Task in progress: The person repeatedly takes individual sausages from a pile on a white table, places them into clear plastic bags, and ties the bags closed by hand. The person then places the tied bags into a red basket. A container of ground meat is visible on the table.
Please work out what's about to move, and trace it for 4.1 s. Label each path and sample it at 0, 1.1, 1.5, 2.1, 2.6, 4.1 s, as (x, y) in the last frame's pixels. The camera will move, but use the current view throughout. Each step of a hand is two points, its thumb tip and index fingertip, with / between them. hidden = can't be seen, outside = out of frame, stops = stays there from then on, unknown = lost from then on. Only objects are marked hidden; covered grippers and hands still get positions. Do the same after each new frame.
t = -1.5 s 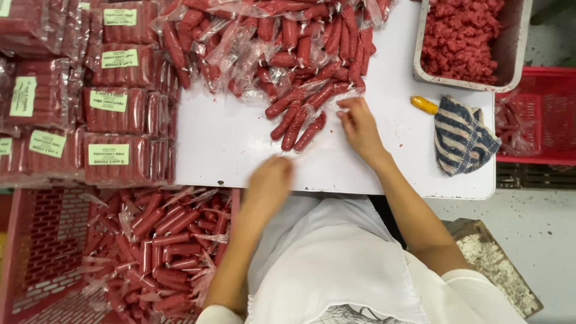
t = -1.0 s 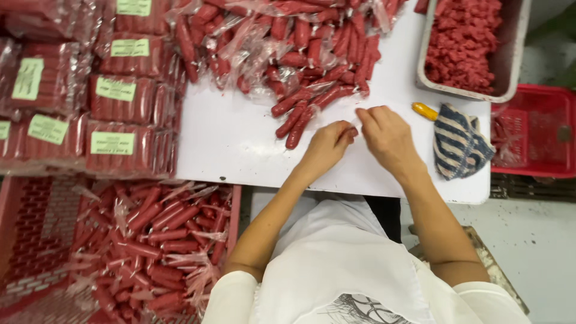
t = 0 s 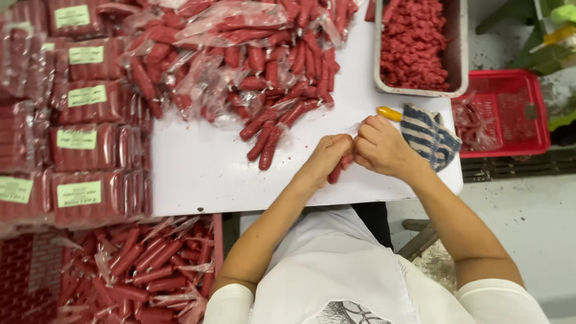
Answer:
red sausage in clear wrap: (338, 167) (344, 180) (329, 147) (322, 145) (310, 156) hidden
red sausage in clear wrap: (270, 148) (270, 148) (270, 148) (270, 148) (270, 148) (340, 167)
left hand: (352, 144)/(349, 154) (335, 177)/(335, 170) (330, 155)/(328, 148) (320, 145)/(318, 145) (306, 145)/(306, 148) (348, 140)/(353, 151)
right hand: (350, 158)/(360, 146) (345, 158)/(337, 156) (341, 155)/(340, 153) (323, 146)/(318, 131) (314, 146)/(309, 142) (353, 119)/(350, 122)

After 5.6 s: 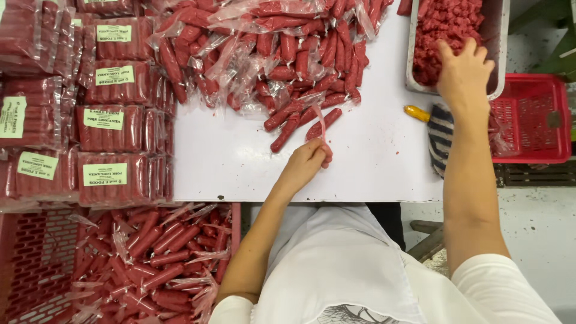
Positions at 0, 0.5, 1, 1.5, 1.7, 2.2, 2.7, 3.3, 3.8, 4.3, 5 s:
red sausage in clear wrap: (325, 153) (360, 169) (340, 156) (333, 165) (340, 152) (353, 158) (292, 176) hidden hidden hidden hidden
red sausage in clear wrap: (324, 123) (324, 123) (324, 123) (324, 123) (324, 123) (324, 123) (324, 123) (357, 151) (326, 163) (350, 134) (345, 142)
left hand: (321, 152)/(328, 157) (356, 165)/(357, 158) (337, 142)/(337, 138) (329, 151)/(328, 150) (336, 148)/(336, 149) (362, 157)/(354, 157) (295, 170)/(298, 168) (360, 149)/(364, 150) (333, 147)/(344, 145) (351, 129)/(352, 139) (348, 132)/(354, 141)
right hand: (454, 70)/(443, 40) (366, 143)/(357, 139) (349, 141)/(342, 145) (337, 152)/(336, 146) (342, 145)/(339, 139) (356, 144)/(354, 147) (321, 128)/(317, 127) (375, 142)/(373, 137) (374, 124)/(353, 100) (354, 135)/(363, 133) (447, 72)/(443, 46)

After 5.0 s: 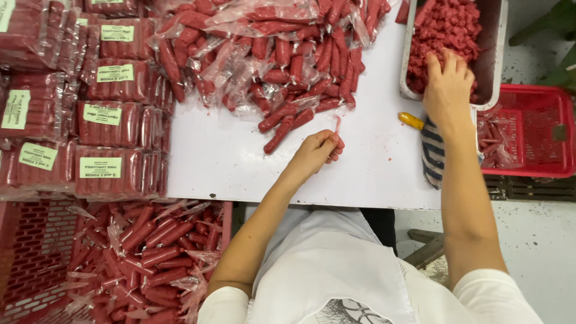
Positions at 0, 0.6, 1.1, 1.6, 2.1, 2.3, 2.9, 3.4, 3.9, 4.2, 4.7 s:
red sausage in clear wrap: (334, 148) (337, 160) (331, 155) (335, 153) (331, 159) (328, 159) (345, 158) (178, 199) hidden hidden hidden
red sausage in clear wrap: (302, 118) (302, 118) (302, 118) (302, 118) (302, 118) (302, 118) (302, 118) (301, 121) (350, 162) (339, 192) (324, 138)
left hand: (335, 137)/(340, 147) (316, 158)/(316, 150) (331, 154)/(330, 147) (326, 151)/(325, 148) (320, 152)/(321, 154) (316, 155)/(318, 159) (343, 158)/(345, 159) (188, 200)/(171, 203) (358, 144)/(363, 151) (345, 168)/(351, 182) (321, 153)/(319, 146)
right hand: (436, 81)/(432, 55) (325, 162)/(326, 157) (342, 150)/(337, 154) (335, 153)/(333, 143) (327, 154)/(322, 147) (326, 154)/(322, 152) (361, 128)/(361, 132) (305, 111)/(306, 110) (367, 132)/(369, 134) (329, 129)/(335, 138) (325, 155)/(330, 162)

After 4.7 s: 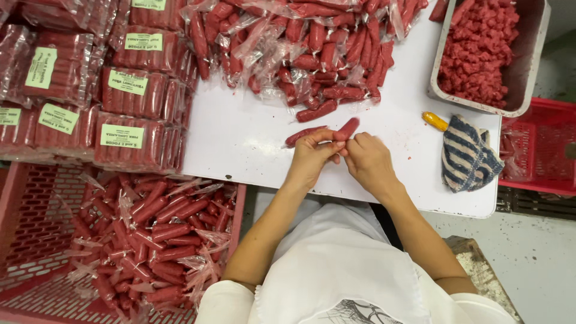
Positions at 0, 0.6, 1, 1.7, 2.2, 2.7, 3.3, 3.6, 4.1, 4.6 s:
red sausage in clear wrap: (346, 131) (349, 144) (356, 153) (365, 151) (337, 159) hidden hidden hidden hidden hidden
red sausage in clear wrap: (304, 136) (304, 136) (304, 136) (304, 136) (304, 136) (312, 136) (335, 153) (354, 124) (385, 164) (353, 140)
left hand: (344, 144)/(343, 137) (355, 139)/(354, 134) (358, 142)/(356, 142) (367, 158)/(367, 154) (342, 159)/(343, 157) (324, 144)/(318, 123) (345, 136)/(354, 137) (346, 124)/(351, 129) (403, 142)/(395, 151) (357, 140)/(359, 142)
right hand: (347, 147)/(351, 155) (365, 140)/(354, 143) (363, 141)/(361, 130) (368, 140)/(367, 141) (362, 117)/(361, 119) (342, 122)/(332, 120) (375, 123)/(375, 91) (359, 120)/(360, 117) (426, 117)/(435, 114) (456, 75)/(449, 50)

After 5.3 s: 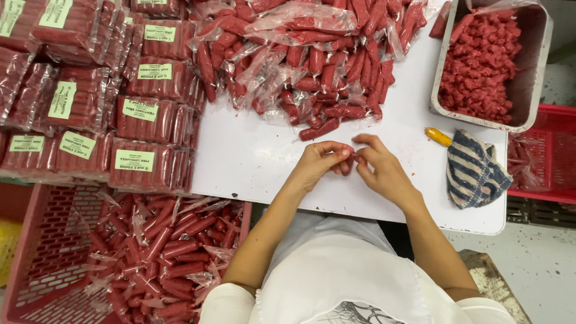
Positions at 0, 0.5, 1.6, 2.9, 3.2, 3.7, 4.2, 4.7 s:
red sausage in clear wrap: (346, 162) (367, 159) (373, 162) hidden hidden hidden hidden hidden
red sausage in clear wrap: (346, 112) (346, 112) (346, 112) (368, 193) (342, 164) (366, 174) (322, 189) (350, 146)
left hand: (349, 153)/(350, 149) (364, 158)/(361, 157) (371, 164)/(365, 167) (386, 172)/(387, 188) (343, 154)/(354, 152) (387, 155)/(381, 163) (335, 170)/(333, 182) (361, 150)/(361, 147)
right hand: (358, 161)/(356, 161) (369, 163)/(370, 154) (374, 154)/(372, 157) (423, 120)/(414, 123) (367, 149)/(353, 132) (385, 162)/(397, 160) (424, 120)/(436, 121) (389, 151)/(385, 143)

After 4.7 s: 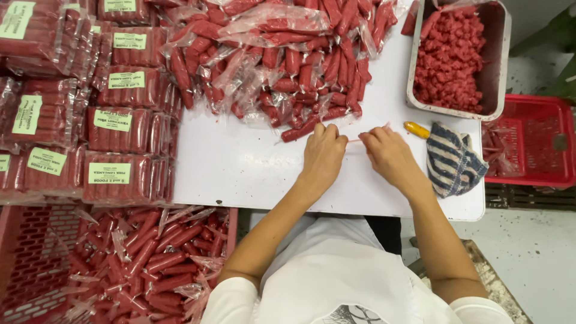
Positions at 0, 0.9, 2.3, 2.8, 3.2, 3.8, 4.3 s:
red sausage in clear wrap: (331, 144) (345, 165) (325, 178) hidden hidden hidden hidden
red sausage in clear wrap: (300, 130) (300, 130) (300, 130) (309, 140) (373, 172) (331, 190) (331, 156)
left hand: (340, 147)/(340, 144) (346, 162)/(342, 161) (330, 176)/(332, 175) (305, 151)/(301, 126) (385, 143)/(389, 154) (318, 182)/(318, 177) (331, 139)/(333, 138)
right hand: (368, 147)/(363, 138) (353, 163)/(351, 152) (348, 140)/(348, 138) (331, 135)/(325, 131) (377, 123)/(382, 127) (327, 159)/(319, 156) (347, 148)/(337, 148)

